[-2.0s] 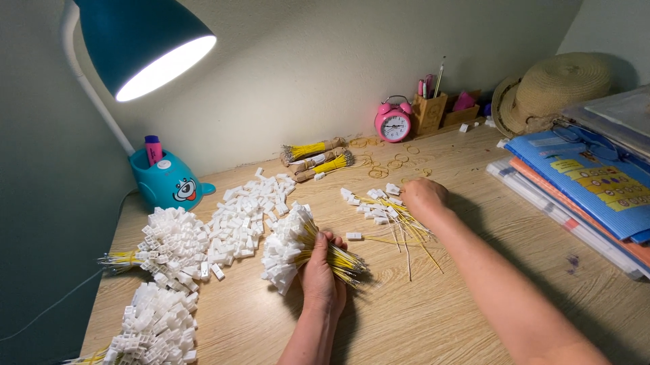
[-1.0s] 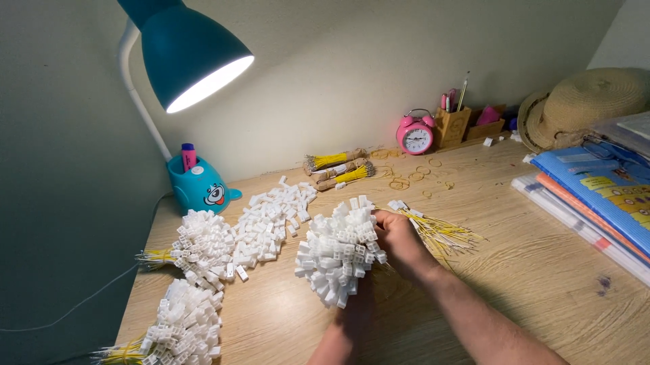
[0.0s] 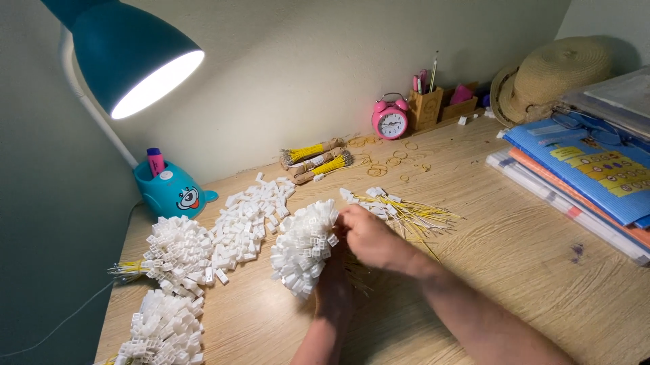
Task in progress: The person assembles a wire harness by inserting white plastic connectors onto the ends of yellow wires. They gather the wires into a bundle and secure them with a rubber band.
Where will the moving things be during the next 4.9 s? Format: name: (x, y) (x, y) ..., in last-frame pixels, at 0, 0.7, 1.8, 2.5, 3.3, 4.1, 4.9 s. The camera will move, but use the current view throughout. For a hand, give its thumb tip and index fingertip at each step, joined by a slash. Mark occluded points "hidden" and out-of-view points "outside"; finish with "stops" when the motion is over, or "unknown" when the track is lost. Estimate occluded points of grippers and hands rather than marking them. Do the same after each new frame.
small bunch of wires with connectors: hidden hidden hidden (402, 187) (403, 168) (341, 206) hidden
left hand: (335, 243)/(338, 226) (313, 234)/(318, 233) (318, 235)/(324, 237) (318, 235)/(324, 236) (324, 235)/(328, 236) (339, 239)/(344, 222) (321, 236)/(326, 231)
right hand: (352, 230)/(330, 227) (362, 231)/(368, 233) (407, 219)/(410, 226) (408, 192)/(410, 200) (412, 172)/(410, 169) (333, 233)/(321, 212) (383, 194)/(397, 210)

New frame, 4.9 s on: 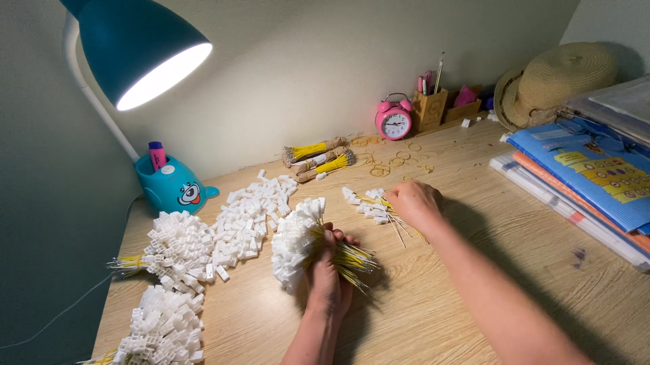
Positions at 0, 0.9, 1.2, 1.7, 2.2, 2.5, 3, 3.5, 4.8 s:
small bunch of wires with connectors: hidden (387, 198) (394, 171) (345, 205) hidden hidden hidden hidden hidden
small bunch of wires with connectors: hidden hidden hidden hidden hidden hidden hidden (365, 202) (380, 156)
left hand: (327, 232)/(331, 227) (333, 235)/(337, 226) (336, 234)/(338, 227) (345, 233)/(352, 213) (344, 233)/(349, 216) (343, 232)/(355, 222) (330, 231)/(331, 223) (330, 231)/(332, 222) (325, 231)/(327, 221)
right hand: (388, 193)/(402, 208) (395, 203)/(405, 206) (403, 177)/(401, 185) (344, 213)/(339, 216) (339, 220)/(336, 213) (344, 228)/(333, 218) (390, 203)/(392, 217) (373, 202)/(375, 211) (384, 163)/(375, 163)

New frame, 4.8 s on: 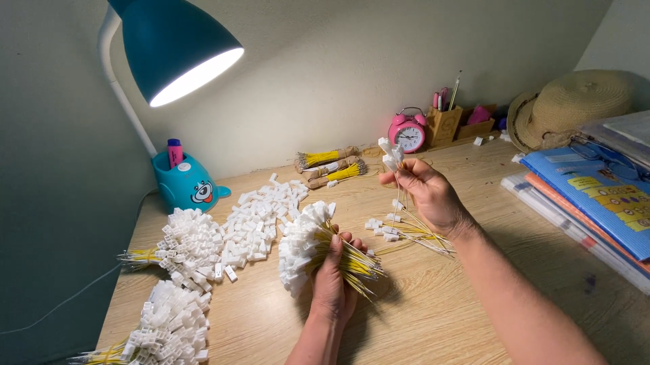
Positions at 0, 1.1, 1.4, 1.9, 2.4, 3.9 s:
small bunch of wires with connectors: (395, 167) (375, 234) (377, 209) (353, 213) (344, 218) hidden
left hand: (335, 238)/(337, 228) (345, 239)/(341, 226) (354, 242)/(354, 236) (356, 242)/(365, 223) (350, 238)/(352, 221) (334, 238)/(335, 232)
right hand: (398, 174)/(389, 174) (375, 236)/(371, 246) (376, 211)/(366, 209) (358, 230)/(346, 220) (352, 227)/(340, 226) (403, 217)/(403, 218)

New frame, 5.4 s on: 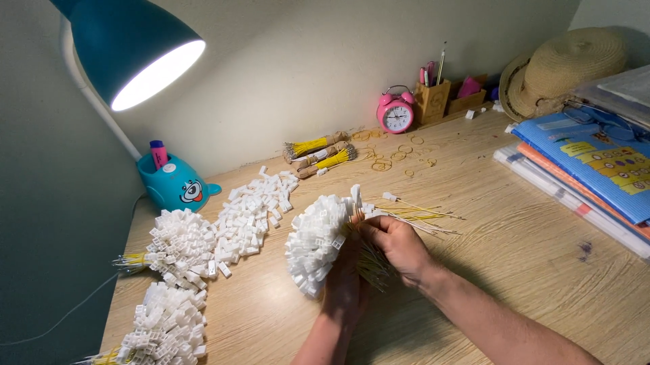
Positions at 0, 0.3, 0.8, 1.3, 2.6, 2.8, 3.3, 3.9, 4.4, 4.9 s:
small bunch of wires with connectors: hidden hidden hidden hidden hidden (387, 203) (385, 210) (374, 200) (354, 213) (360, 214)
left hand: (356, 233)/(364, 216) (356, 236)/(361, 218) (358, 234)/(358, 225) (335, 230)/(341, 230) (335, 231)/(345, 230) (336, 231)/(344, 230) (336, 232)/(345, 230) (343, 231)/(349, 226) (351, 235)/(358, 220) (346, 231)/(361, 239)
right hand: (358, 228)/(352, 222) (357, 233)/(351, 229) (372, 241)/(361, 240) (429, 196)/(427, 191) (397, 214)/(402, 222) (403, 204)/(406, 213) (391, 216)/(392, 211) (380, 212)/(372, 212) (362, 229)/(357, 227) (365, 225)/(358, 219)

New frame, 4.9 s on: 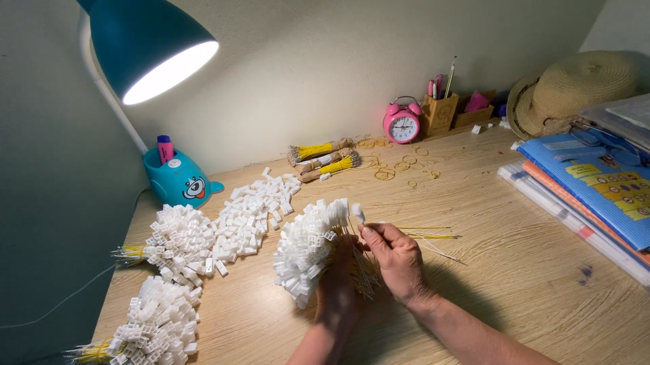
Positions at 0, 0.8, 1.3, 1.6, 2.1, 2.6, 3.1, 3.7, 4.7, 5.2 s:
large bundle of yellow wires with white connectors: (315, 252) (328, 248) (330, 247) (316, 248) (321, 247) (329, 251) (330, 250) (349, 250) (346, 250) (318, 244)
small bunch of wires with connectors: (418, 236) (418, 236) (418, 236) (396, 234) (385, 207) (375, 210) (379, 211) hidden hidden hidden
left hand: (346, 237)/(360, 246) (343, 249)/(354, 237) (363, 240)/(360, 239) (345, 236)/(347, 235) (351, 239)/(356, 238) (361, 249)/(367, 239) (371, 247)/(374, 234) (371, 258)/(388, 263) (376, 256)/(381, 258) (345, 229)/(344, 215)
right hand: (365, 232)/(358, 226) (362, 237)/(361, 226) (402, 224)/(400, 213) (399, 235)/(405, 236) (390, 216)/(387, 222) (370, 227)/(364, 234) (361, 233)/(357, 228) (378, 230)/(374, 198) (372, 233)/(370, 204) (333, 267)/(351, 238)

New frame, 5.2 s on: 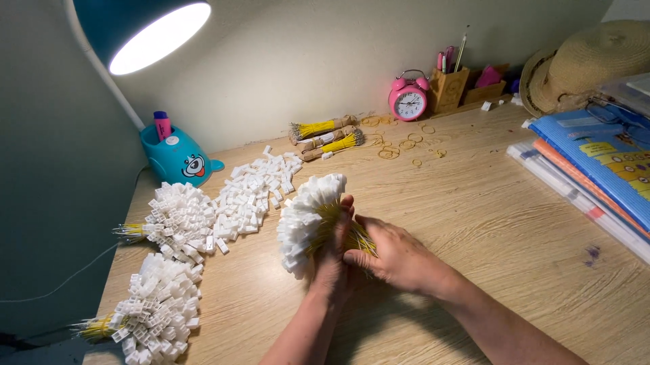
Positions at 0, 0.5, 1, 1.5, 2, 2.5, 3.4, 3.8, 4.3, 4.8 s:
large bundle of yellow wires with white connectors: (319, 223) (321, 224) (320, 225) (339, 208) (331, 232) (344, 236) (346, 204) (351, 206) (349, 208) (358, 217)
rubber band: hidden hidden hidden hidden hidden hidden (436, 154) (426, 145) (415, 156) (415, 150)
left hand: (347, 208)/(346, 194) (347, 218)/(351, 210) (347, 212)/(353, 202) (407, 304)/(385, 261) (373, 249)/(367, 212) (349, 200)/(338, 209) (347, 167)/(356, 194) (353, 166)/(358, 192) (353, 166)/(351, 192) (364, 173)/(350, 204)
right hand: (333, 246)/(353, 217) (351, 261)/(345, 221) (361, 258)/(363, 244) (377, 231)/(386, 226) (382, 255)/(386, 246) (417, 145)/(397, 109) (437, 151)/(449, 151) (427, 141)/(430, 140) (424, 153)/(424, 141) (417, 143)/(416, 139)

